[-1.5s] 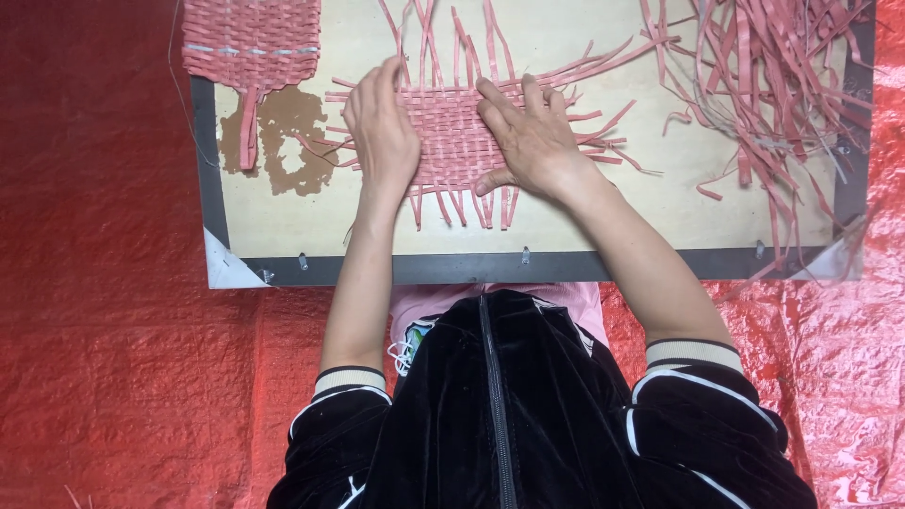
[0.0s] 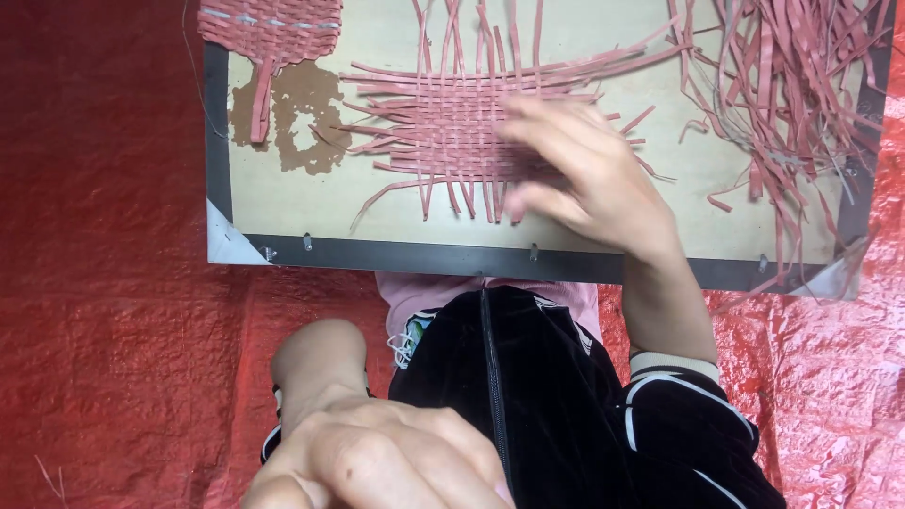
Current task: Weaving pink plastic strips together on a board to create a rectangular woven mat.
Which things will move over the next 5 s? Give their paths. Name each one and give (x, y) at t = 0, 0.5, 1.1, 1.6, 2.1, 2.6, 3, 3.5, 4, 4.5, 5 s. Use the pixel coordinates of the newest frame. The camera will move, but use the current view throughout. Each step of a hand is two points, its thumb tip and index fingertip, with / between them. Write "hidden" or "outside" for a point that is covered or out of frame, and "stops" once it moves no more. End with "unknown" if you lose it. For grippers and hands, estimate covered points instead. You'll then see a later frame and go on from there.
right hand: (507, 221)/(507, 136) (776, 486)/outside (733, 362)/(749, 385) (524, 91)/(527, 53) (514, 94)/(514, 55) (507, 96)/(498, 60) (503, 94)/(497, 58) (505, 91)/(502, 59) stops

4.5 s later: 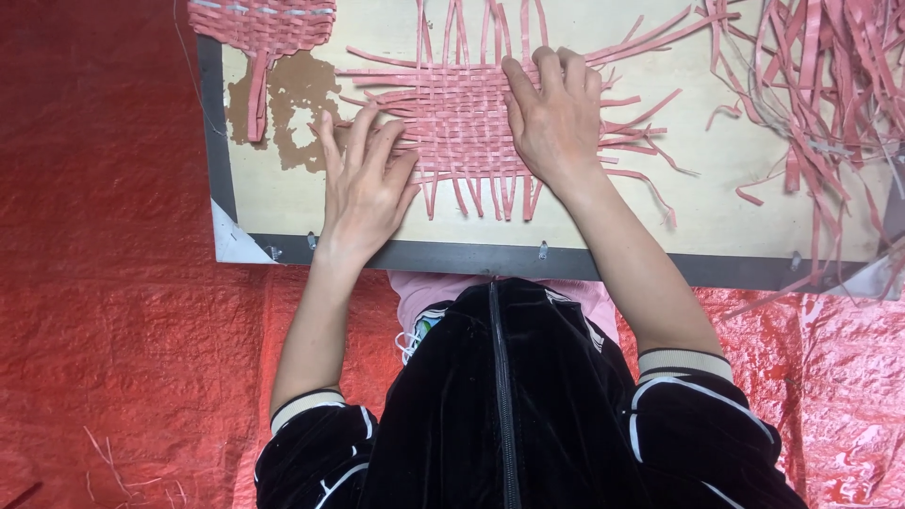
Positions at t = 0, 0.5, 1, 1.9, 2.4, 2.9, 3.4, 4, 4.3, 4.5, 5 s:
left hand: (422, 177)/(416, 157) (425, 169)/(421, 162) (432, 168)/(418, 124) (429, 177)/(403, 143) (442, 190)/(419, 139) (435, 188)/(423, 139) (442, 188)/(412, 100) (421, 102)/(410, 65) (423, 95)/(404, 74) (430, 96)/(411, 57) (424, 102)/(413, 58)
right hand: (509, 92)/(512, 57) (509, 91)/(511, 56) (507, 91)/(515, 53) (455, 125)/(435, 110) (465, 120)/(421, 119) (480, 118)/(434, 85) (475, 121)/(426, 83) (463, 136)/(463, 91) (476, 130)/(488, 85) (482, 129)/(499, 77) (498, 115)/(511, 71)

